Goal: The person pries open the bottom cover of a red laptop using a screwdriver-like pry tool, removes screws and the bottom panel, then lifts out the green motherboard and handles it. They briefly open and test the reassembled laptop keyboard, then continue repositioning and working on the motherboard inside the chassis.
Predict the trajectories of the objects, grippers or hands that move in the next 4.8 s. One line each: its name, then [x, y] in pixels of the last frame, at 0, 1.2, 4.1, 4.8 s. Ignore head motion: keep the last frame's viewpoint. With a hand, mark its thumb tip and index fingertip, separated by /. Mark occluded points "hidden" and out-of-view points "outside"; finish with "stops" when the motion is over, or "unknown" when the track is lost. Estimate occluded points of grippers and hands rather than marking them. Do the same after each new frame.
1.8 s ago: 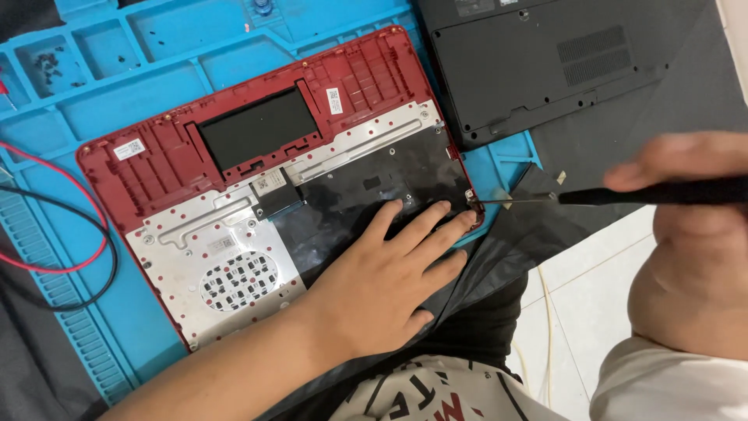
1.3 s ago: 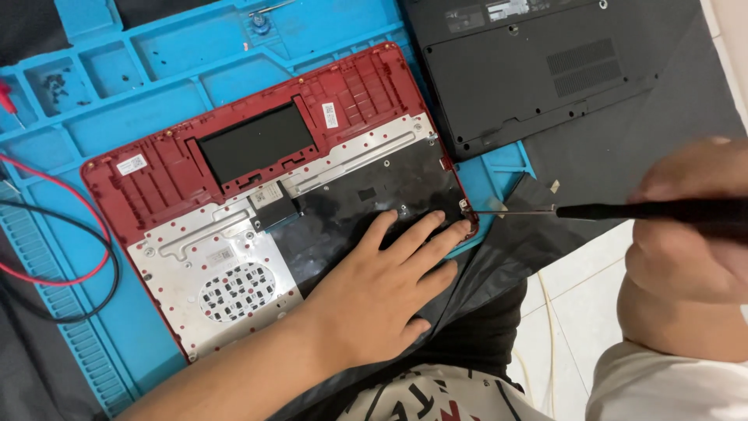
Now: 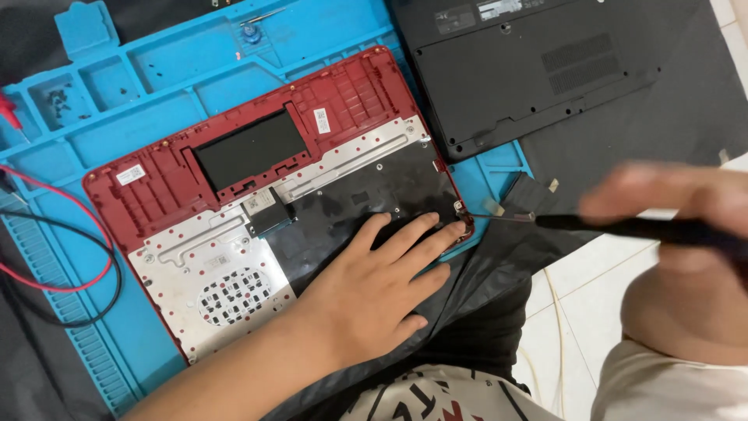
left hand: [423, 324]/[441, 268] [390, 293]/[438, 245] [60, 95]/[58, 96] [58, 90]/[31, 101]
right hand: [640, 252]/[638, 214] [598, 220]/[624, 194] unknown

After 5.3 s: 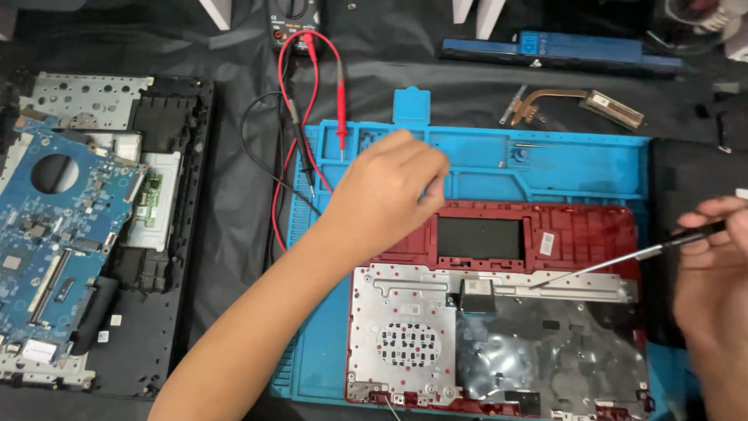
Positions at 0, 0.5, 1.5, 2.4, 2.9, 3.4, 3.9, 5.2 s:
black-handled screwdriver: [666, 244] [648, 229] [627, 236] [607, 228] [603, 235] [603, 235] [589, 235] outside
left hand: [435, 183]/[430, 178] [489, 272]/[492, 265] [489, 287]/[469, 280] [486, 281]/[466, 274] [482, 278]/[470, 273] [482, 276]/[468, 270] [478, 274]/[465, 270] [497, 340]/[519, 298]
right hand: [737, 229]/[723, 232] [706, 208]/outside [686, 218]/outside [655, 210]/[723, 169] [666, 222]/[733, 178] [677, 223]/[724, 180] [651, 220]/[686, 187] outside

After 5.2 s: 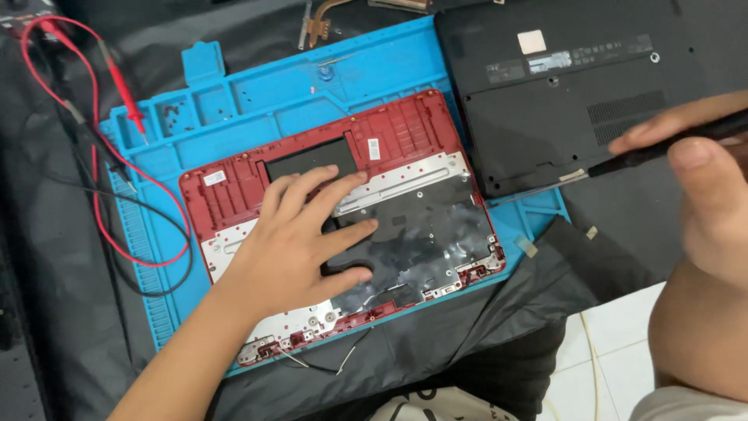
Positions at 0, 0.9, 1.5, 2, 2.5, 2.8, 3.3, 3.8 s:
black-handled screwdriver: [614, 165] [608, 237] [586, 239] [588, 244] [587, 258] [578, 295] [576, 270] [585, 267]
right hand: [687, 139]/[650, 140] [696, 235]/[677, 239] [647, 233]/[616, 224] [595, 255]/[606, 246] [624, 275]/[648, 240] [608, 308]/[640, 272] [623, 292]/[656, 249] [625, 295]/[650, 238]

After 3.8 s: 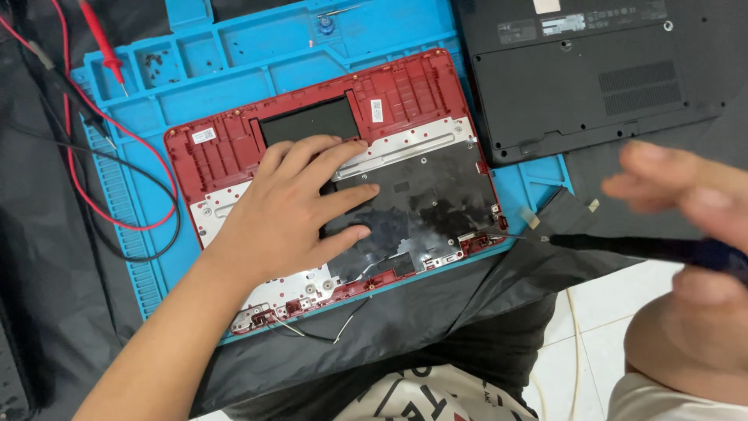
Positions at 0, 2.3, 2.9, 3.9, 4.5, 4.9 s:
black-handled screwdriver: [608, 244] hidden [558, 251] [577, 298] [662, 190] [622, 229]
red laptop top case: [338, 189] [338, 189] [353, 205] [375, 204] [404, 280] [346, 274]
left hand: [362, 236]/[370, 193] [257, 175]/[241, 149] [305, 155]/[270, 133] [291, 127]/[265, 148] [253, 301]/[282, 283] [326, 372]/[288, 332]

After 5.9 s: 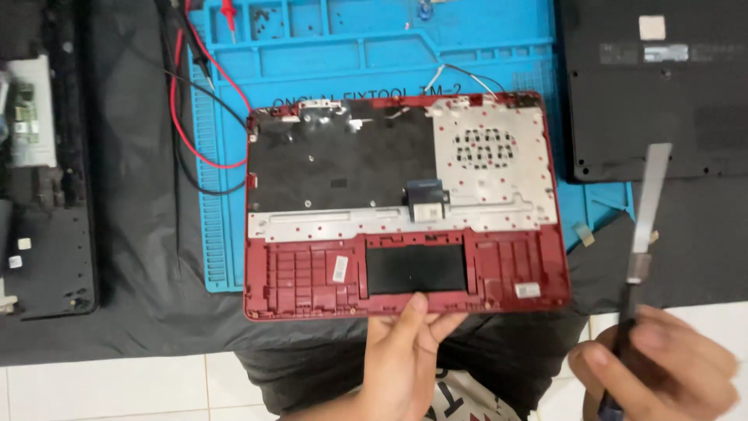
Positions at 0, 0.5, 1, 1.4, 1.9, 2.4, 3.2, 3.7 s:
black-handled screwdriver: [631, 298] [475, 235] [431, 212] [453, 197] stops
red laptop top case: [401, 205] [394, 177] [386, 168] stops
black laptop bottom cover: [657, 84] [657, 84] [657, 84] [657, 84] [657, 84] [680, 88] outside outside
left hand: [419, 296]/[425, 271] [416, 283]/[430, 256] [452, 416]/[479, 340] [456, 318]/[454, 256] [539, 376]/[541, 294] [639, 142]/[598, 73] unknown
right hand: [575, 336]/[583, 352] [475, 285]/[459, 269] [468, 271]/[434, 236] [506, 250]/[496, 222] outside outside outside outside

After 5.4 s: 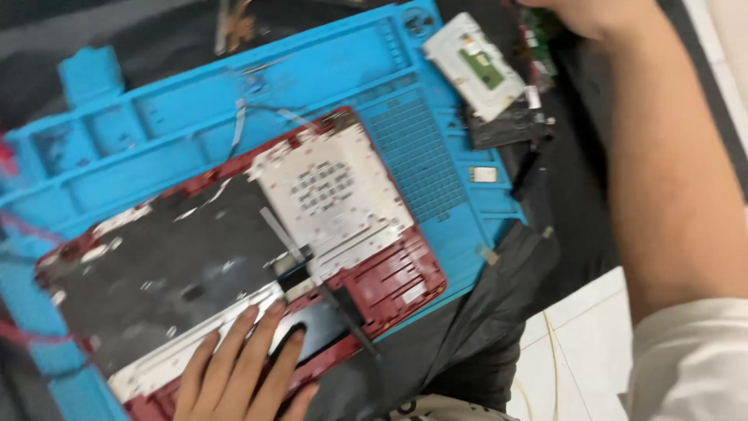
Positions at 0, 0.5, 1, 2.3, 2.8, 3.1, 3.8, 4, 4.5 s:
green motherboard: [535, 41] [537, 5] [675, 2] outside [29, 407] outside [69, 376] [143, 328] [130, 318]
left hand: [308, 379]/[293, 331] [330, 326]/[331, 290] [305, 339]/[302, 309] [201, 415]/[152, 409] [189, 415]/[107, 397] outside/[77, 419] outside/[242, 380] outside outside
right hand: outside outside outside [248, 263]/[198, 222] [243, 242]/[191, 186] [228, 276]/[185, 213] [234, 248]/[199, 214] [253, 227]/[212, 192] [252, 229]/[205, 188]

